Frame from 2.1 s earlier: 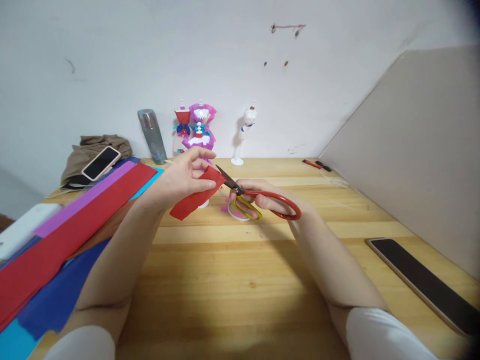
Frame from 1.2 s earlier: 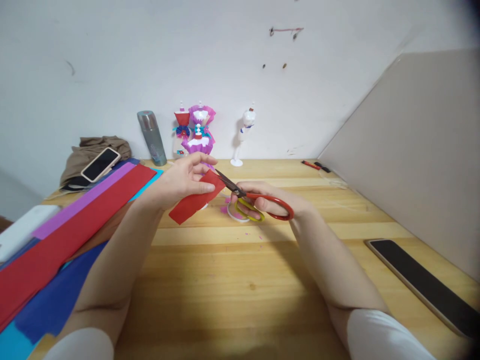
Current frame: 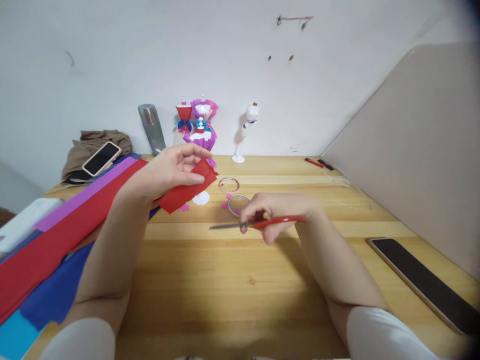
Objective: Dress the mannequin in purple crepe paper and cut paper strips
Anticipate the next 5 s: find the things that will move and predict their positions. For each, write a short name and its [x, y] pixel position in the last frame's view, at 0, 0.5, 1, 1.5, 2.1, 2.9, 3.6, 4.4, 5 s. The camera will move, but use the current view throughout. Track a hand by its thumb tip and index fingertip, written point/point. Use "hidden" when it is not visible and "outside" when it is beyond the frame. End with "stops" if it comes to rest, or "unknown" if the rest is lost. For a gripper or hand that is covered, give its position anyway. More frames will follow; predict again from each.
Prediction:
scissors with red and yellow handles: [253, 224] [215, 266] stops
wide red crepe paper strip: [187, 188] [195, 183] [214, 192] [204, 191] [228, 184] [216, 190] [212, 207] [219, 210] [216, 205]
narrow red crepe paper offcut: hidden [209, 184] [235, 189] [261, 206] stops
left hand: [211, 181]/[211, 158] [214, 164]/[208, 154] [234, 185]/[232, 166] [224, 174]/[219, 156] [224, 169]/[219, 157] [207, 192]/[195, 190] [200, 208]/[198, 203] [198, 206]/[200, 207] [202, 209]/[197, 202]
right hand: [260, 253]/[245, 236] [214, 259]/[237, 243] [230, 189]/[238, 192] [266, 198]/[266, 198] [228, 189]/[228, 184] [231, 190]/[234, 181] [228, 206]/[233, 201] [244, 199]/[238, 204] [230, 202]/[232, 193]

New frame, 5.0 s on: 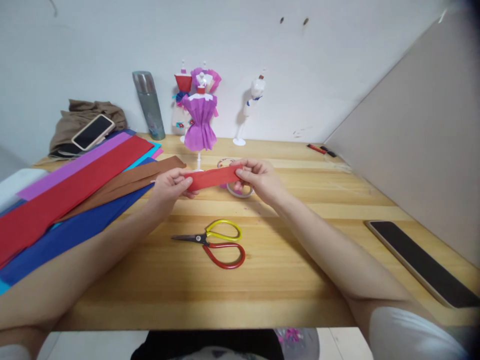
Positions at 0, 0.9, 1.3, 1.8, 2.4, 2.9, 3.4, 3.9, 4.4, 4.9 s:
scissors with red and yellow handles: [210, 240] [210, 240] [210, 240] [210, 240] [210, 240] [210, 240] [224, 232] [239, 224] [225, 185] [232, 184]
wide red crepe paper strip: [214, 178] [211, 173] [211, 173] [211, 176] [217, 189] [220, 196] [211, 180] [198, 163] [214, 183] [214, 181]
left hand: [199, 181]/[193, 177] [195, 179]/[192, 174] [191, 178]/[191, 171] [190, 177]/[192, 182] [209, 189]/[200, 200] [226, 191]/[219, 195] [218, 178]/[206, 180] [205, 158]/[192, 169] [219, 178]/[207, 190] [225, 186]/[213, 195]

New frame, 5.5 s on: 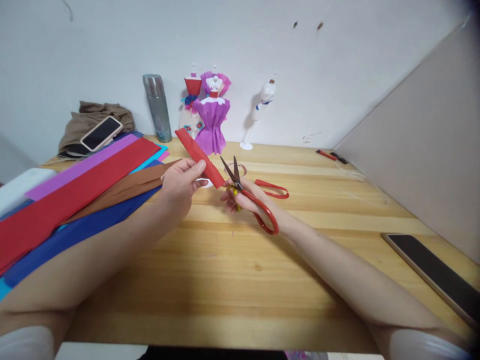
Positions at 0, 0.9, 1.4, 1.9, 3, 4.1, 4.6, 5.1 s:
scissors with red and yellow handles: [243, 191] [242, 194] [241, 193] [242, 194] [245, 193] hidden hidden [239, 204]
wide red crepe paper strip: [200, 158] [219, 184] [214, 180] [213, 180] [218, 177] [197, 174] stops
left hand: [213, 160]/[203, 169] [234, 193]/[225, 198] [230, 190]/[221, 196] [228, 187]/[219, 193] [236, 191]/[224, 192] [220, 183]/[215, 184] stops
right hand: [229, 197]/[226, 188] [220, 204]/[226, 181] stops

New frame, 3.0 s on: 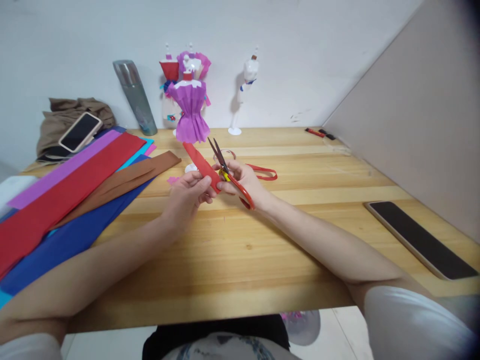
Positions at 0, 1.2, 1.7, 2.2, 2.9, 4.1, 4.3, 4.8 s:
scissors with red and yellow handles: [230, 179] hidden hidden [226, 191] hidden [226, 192] stops
wide red crepe paper strip: [203, 166] [180, 165] [182, 167] stops
left hand: [220, 178]/[211, 181] [204, 172]/[200, 174] [205, 174]/[202, 175] [204, 173]/[201, 175] [204, 172]/[201, 175] [203, 174]/[197, 174] [202, 172]/[198, 174] [195, 173]/[196, 175]

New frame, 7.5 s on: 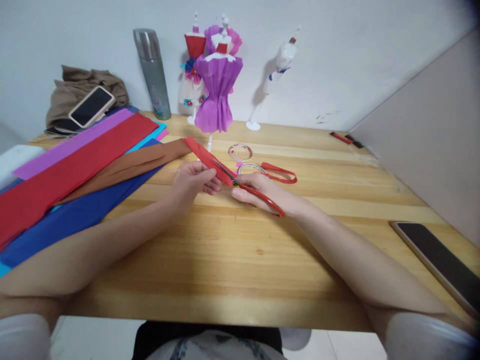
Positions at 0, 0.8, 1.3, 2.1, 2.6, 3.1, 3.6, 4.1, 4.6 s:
left hand: [220, 170]/[219, 179] [219, 171]/[219, 180] [220, 170]/[220, 180] [216, 160]/[213, 170] [219, 163]/[214, 172] [221, 168]/[217, 178] [221, 168]/[218, 178] [222, 166]/[215, 178] [217, 160]/[210, 168]

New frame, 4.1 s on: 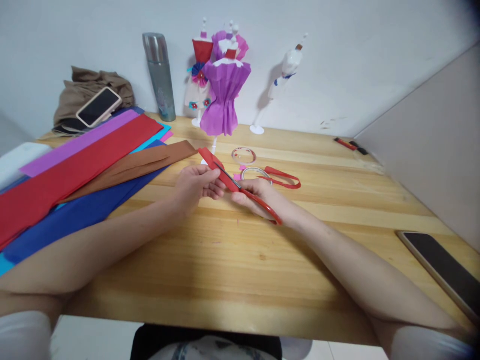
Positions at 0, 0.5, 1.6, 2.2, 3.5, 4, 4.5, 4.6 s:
wide red crepe paper strip: [218, 169] [217, 167] [222, 170] [222, 172] [222, 173] [224, 177] [226, 181] [226, 181]
left hand: [227, 169]/[220, 181] [222, 163]/[214, 171] [227, 171]/[220, 181] [225, 172]/[220, 180] [220, 165]/[215, 175] [222, 166]/[215, 179] [222, 172]/[220, 183] [220, 173]/[220, 183]

